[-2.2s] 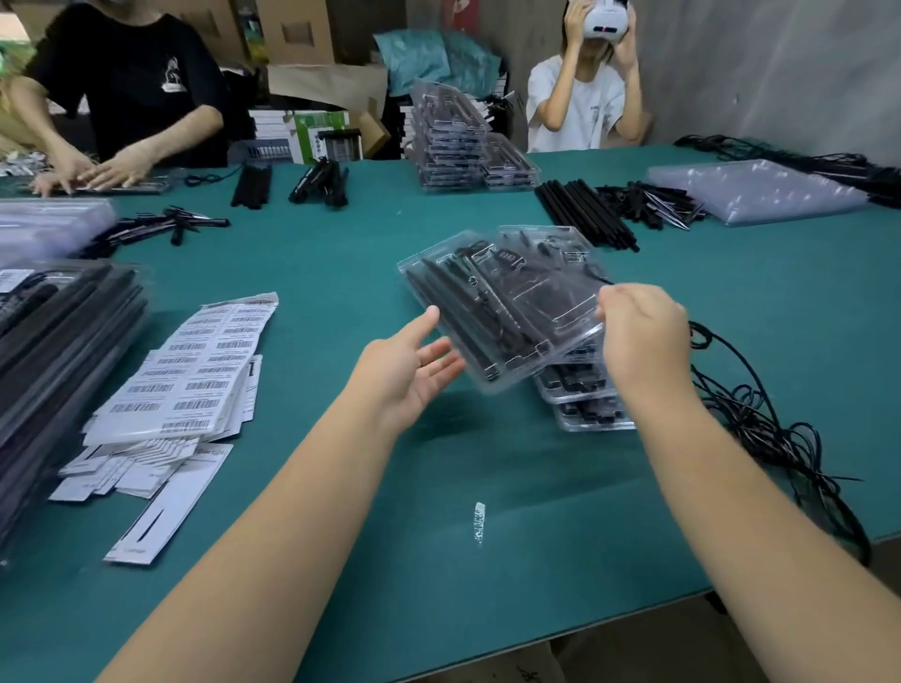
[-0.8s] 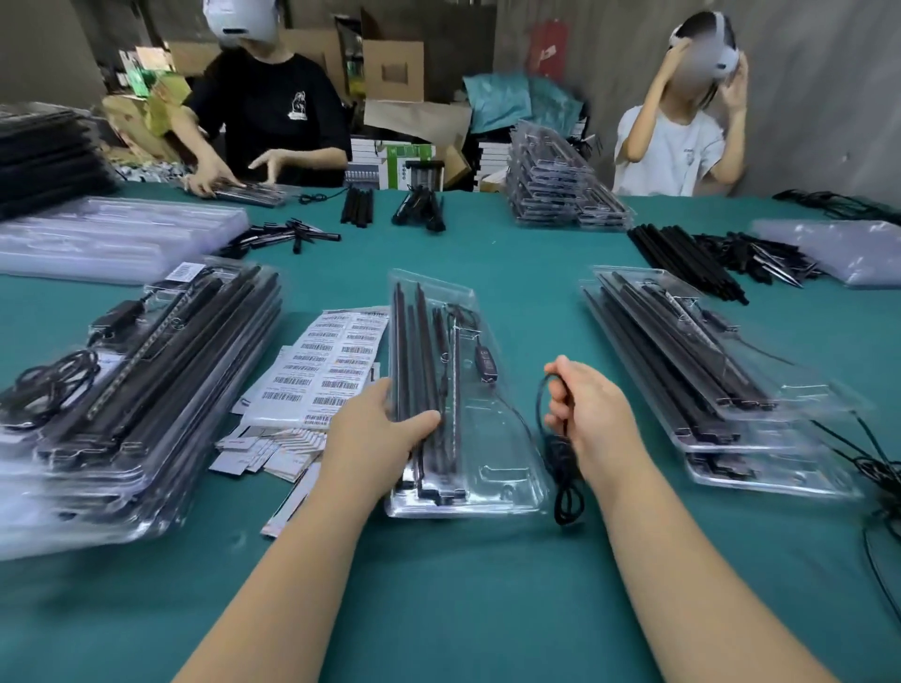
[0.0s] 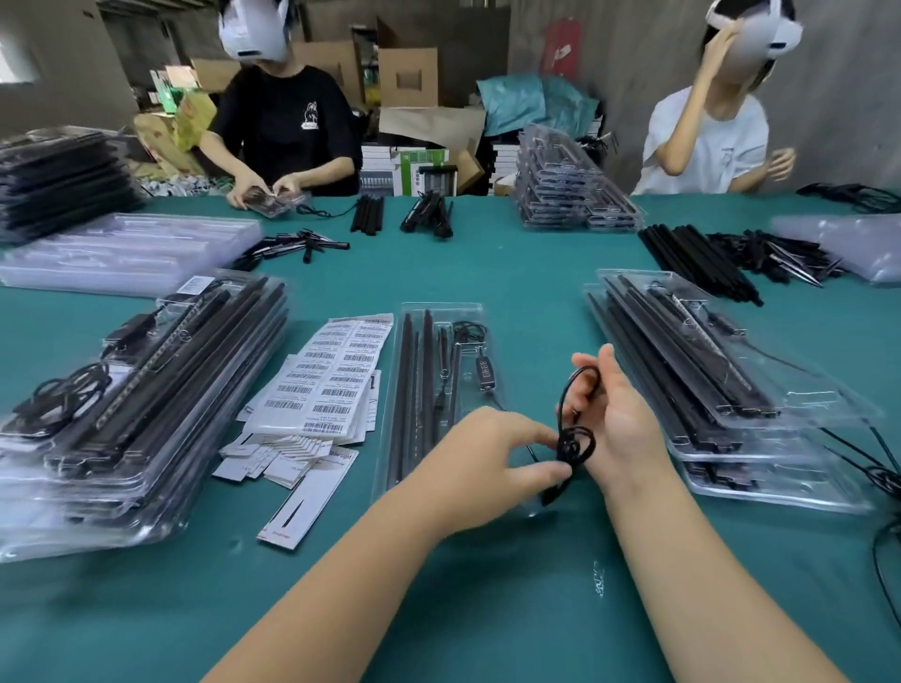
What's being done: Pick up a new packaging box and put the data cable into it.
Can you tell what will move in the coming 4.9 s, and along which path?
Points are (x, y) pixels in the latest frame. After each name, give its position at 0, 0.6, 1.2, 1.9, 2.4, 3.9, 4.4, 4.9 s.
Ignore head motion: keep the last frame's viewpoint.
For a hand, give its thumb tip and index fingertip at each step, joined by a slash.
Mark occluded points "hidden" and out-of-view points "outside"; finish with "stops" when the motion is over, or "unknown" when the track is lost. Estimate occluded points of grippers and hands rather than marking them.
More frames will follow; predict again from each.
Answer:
black data cable: (573, 441) (487, 386) (494, 402) (496, 411) (463, 421) (456, 419) (442, 424) (443, 430)
left hand: (566, 461)/(565, 442) (500, 391)/(507, 389) (500, 416)/(506, 393) (477, 391)/(493, 361) (473, 420)/(487, 408) (463, 393)/(475, 419) (450, 390)/(460, 405) (457, 397)/(468, 418)
right hand: (600, 343)/(574, 362) (533, 383)/(530, 410) (511, 417)/(509, 423) (513, 399)/(502, 392) (537, 409)/(516, 398) (492, 420)/(522, 436) (443, 534)/(449, 516) (472, 449)/(467, 464)

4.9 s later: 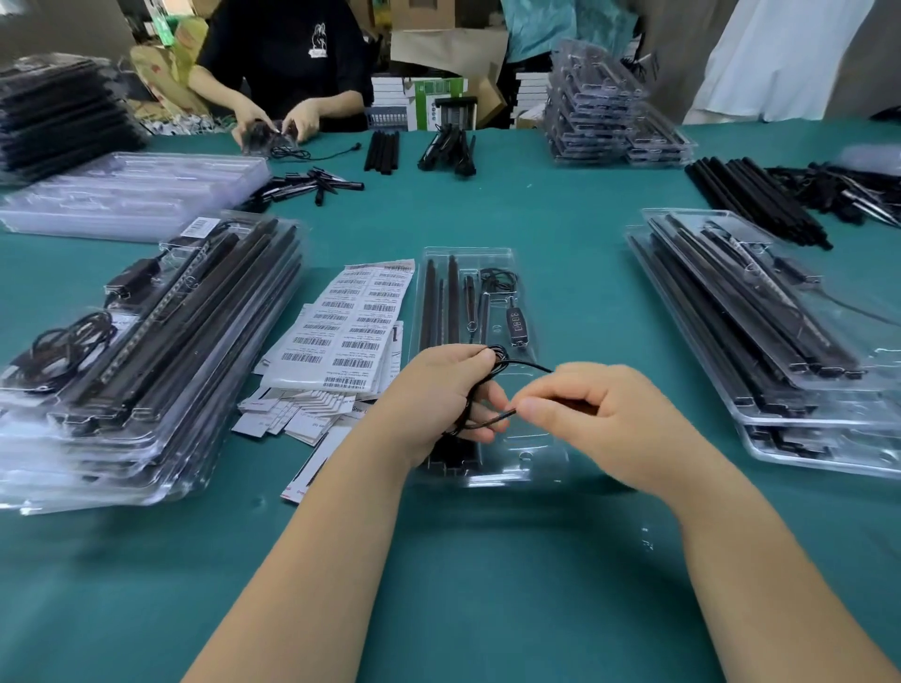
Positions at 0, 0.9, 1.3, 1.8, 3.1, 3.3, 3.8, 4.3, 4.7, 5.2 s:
black data cable: (479, 387) (533, 385) (523, 375) (489, 374) (575, 342) (581, 342) (586, 359) (583, 373) (576, 369) (576, 384)
left hand: (492, 350)/(505, 374) (551, 386)/(507, 419) (534, 365)/(522, 404) (500, 342)/(509, 389) (587, 339)/(547, 353) (589, 336)/(555, 326) (585, 366)/(585, 342) (575, 371)/(565, 373) (595, 389)/(590, 371) (553, 363)/(571, 353)
right hand: (513, 410)/(508, 426) (632, 346)/(621, 338) (560, 338)/(563, 326) (499, 399)/(478, 382) (602, 344)/(583, 356) (595, 359)/(586, 362) (583, 354)/(586, 362) (566, 380)/(574, 381) (593, 378)/(586, 386) (569, 389)/(595, 396)

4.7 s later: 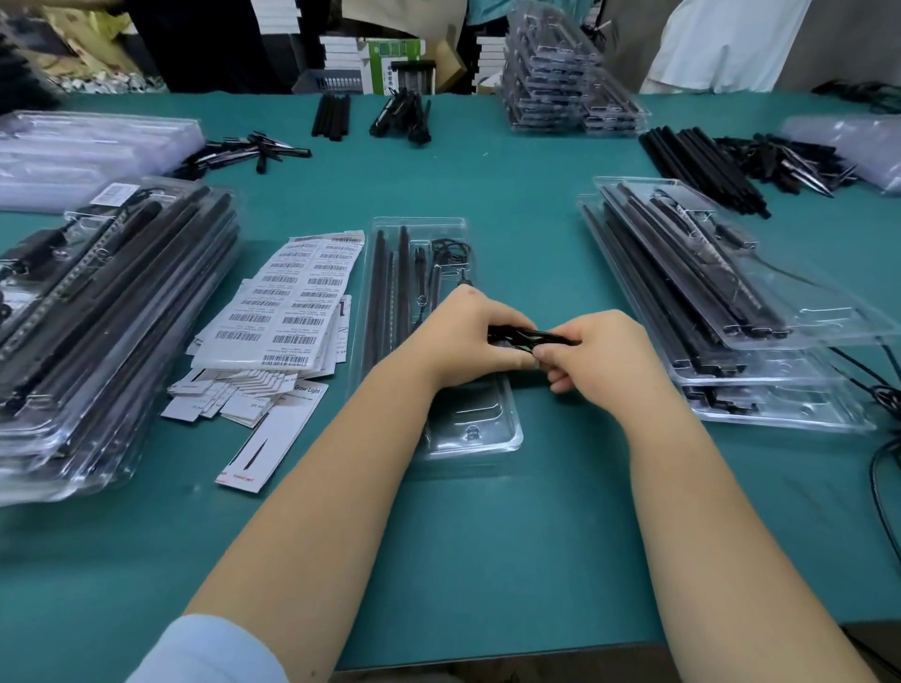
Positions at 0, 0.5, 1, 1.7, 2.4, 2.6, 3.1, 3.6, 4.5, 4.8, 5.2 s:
black data cable: (524, 338) (525, 353) (510, 329) (511, 323) (485, 356) (480, 347) (480, 353) (479, 353) (470, 350) stops
left hand: (542, 357)/(537, 340) (501, 334)/(520, 323) (525, 383)/(474, 298) (482, 368)/(465, 322) (487, 386)/(479, 323) (497, 393)/(484, 328) (521, 421)/(494, 348) (524, 435)/(499, 354) (514, 421)/(494, 348) (518, 419)/(493, 348) (518, 437)/(495, 353)
right hand: (541, 347)/(533, 355) (518, 359)/(543, 364) (509, 345)/(537, 364) (504, 333)/(526, 356) (485, 374)/(493, 383) (479, 355)/(500, 360) (491, 395)/(479, 395) (497, 378)/(506, 392) (506, 346)/(513, 358) (512, 341)/(505, 358) (508, 358)/(509, 358)

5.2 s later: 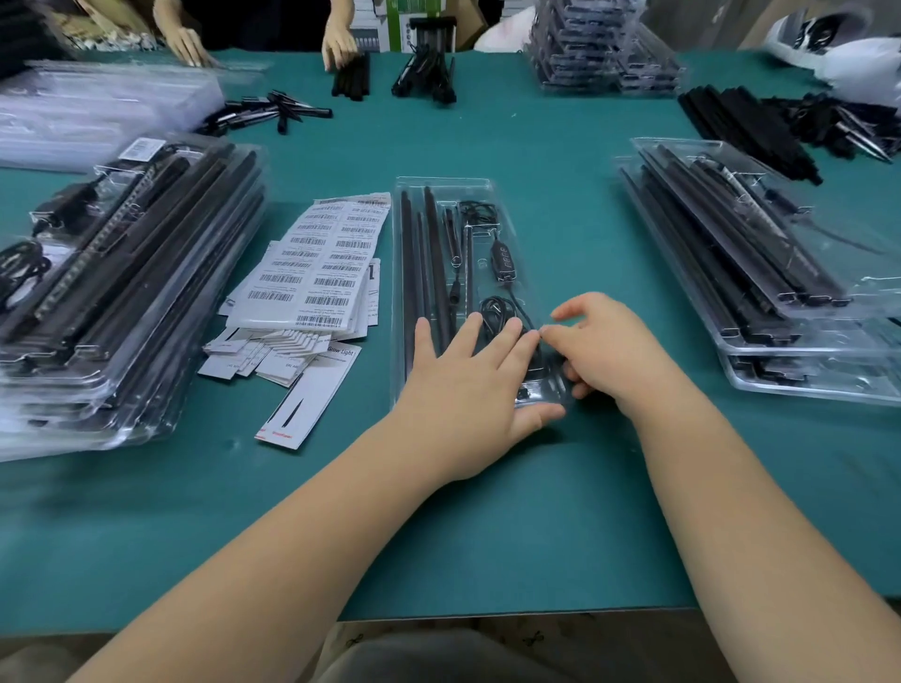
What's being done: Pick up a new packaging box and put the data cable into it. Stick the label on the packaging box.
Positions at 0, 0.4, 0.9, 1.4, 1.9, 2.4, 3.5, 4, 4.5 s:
white product label card: hidden hidden hidden hidden hidden hidden hidden (396, 225) (507, 289)
sheet of barcode stickers: (317, 263) (317, 263) (317, 263) (325, 254) (329, 251) (347, 268) (349, 252) stops
left hand: (558, 403)/(533, 318) (530, 413)/(515, 316) (537, 396)/(520, 329) (346, 298)/(305, 291) (359, 272)/(311, 266) (303, 284)/(278, 228) (295, 294)/(287, 291) (367, 241)/(366, 205) (530, 355)/(520, 320)
right hand: (545, 324)/(545, 325) (544, 325)/(543, 319) (553, 323)/(521, 284) (536, 307)/(531, 279) (541, 312)/(530, 288) (539, 315)/(523, 294) (540, 314)/(521, 298) (536, 319)/(532, 236) (533, 300)/(507, 277)

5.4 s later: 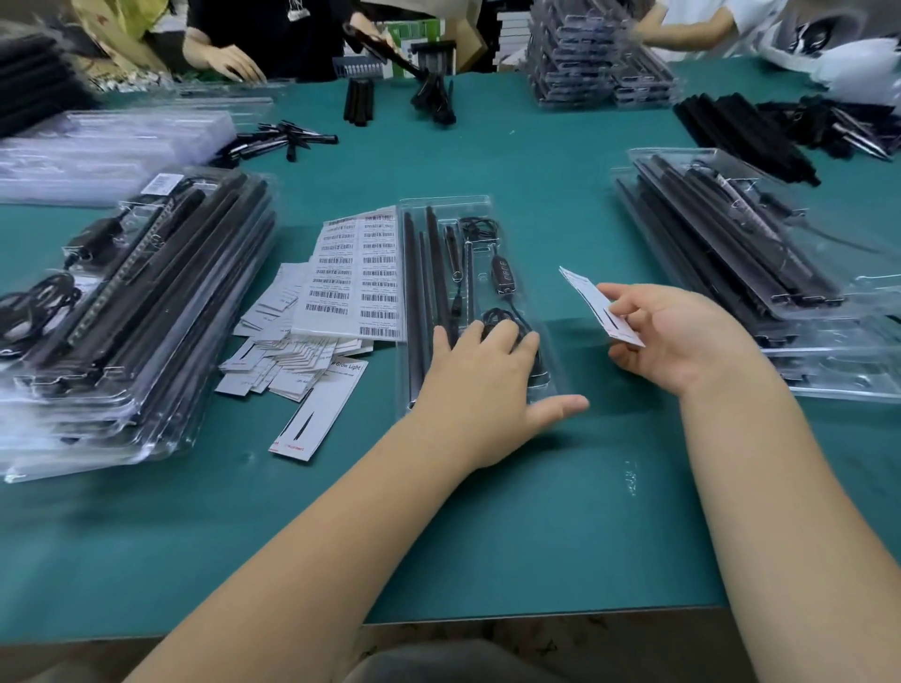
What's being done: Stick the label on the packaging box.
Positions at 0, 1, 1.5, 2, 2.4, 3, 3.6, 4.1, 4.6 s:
white product label card: (601, 307) (522, 315) (510, 323) stops
left hand: (579, 397)/(527, 329) (550, 356)/(529, 314) (552, 360)/(523, 313) (578, 388)/(524, 329) (569, 398)/(520, 323) (553, 406)/(519, 328) (544, 406)/(522, 333) (528, 356)/(523, 310) (532, 362)/(520, 318)
right hand: (608, 312)/(584, 295) (519, 337)/(513, 316) (523, 348)/(490, 325) (520, 345)/(542, 316) (546, 319)/(536, 309) (536, 324)/(537, 314) (560, 334)/(543, 338) (533, 337)/(512, 311) (554, 318)/(525, 307)

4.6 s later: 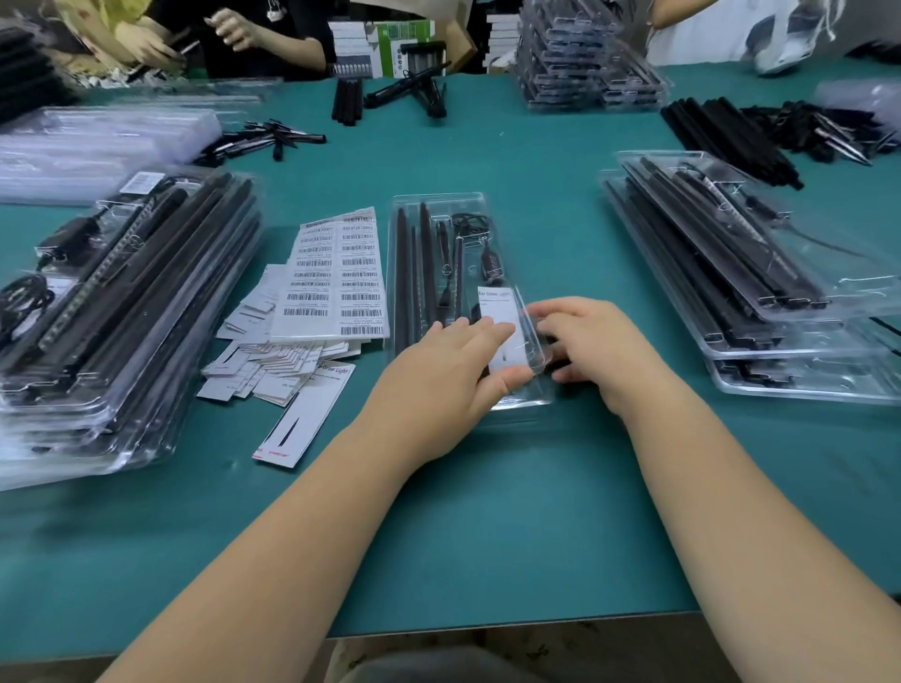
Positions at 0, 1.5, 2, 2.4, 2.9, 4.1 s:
clear plastic packaging box with black rods: (455, 296) (455, 295) (454, 294) (446, 293) (449, 281) (454, 258)
black data cable: (481, 317) (481, 317) (481, 317) (481, 317) (513, 314) (511, 284)
white product label card: (503, 325) (495, 326) (497, 330) (496, 328) (496, 306) (498, 278)
left hand: (521, 365)/(509, 320) (527, 364)/(514, 320) (537, 391)/(509, 342) (516, 401)/(511, 331) (523, 378)/(506, 309) (500, 355)/(502, 292)
right hand: (543, 320)/(515, 309) (557, 337)/(502, 327) (544, 337)/(542, 319) (506, 368)/(536, 393) (501, 351)/(516, 385) (507, 319)/(522, 355)

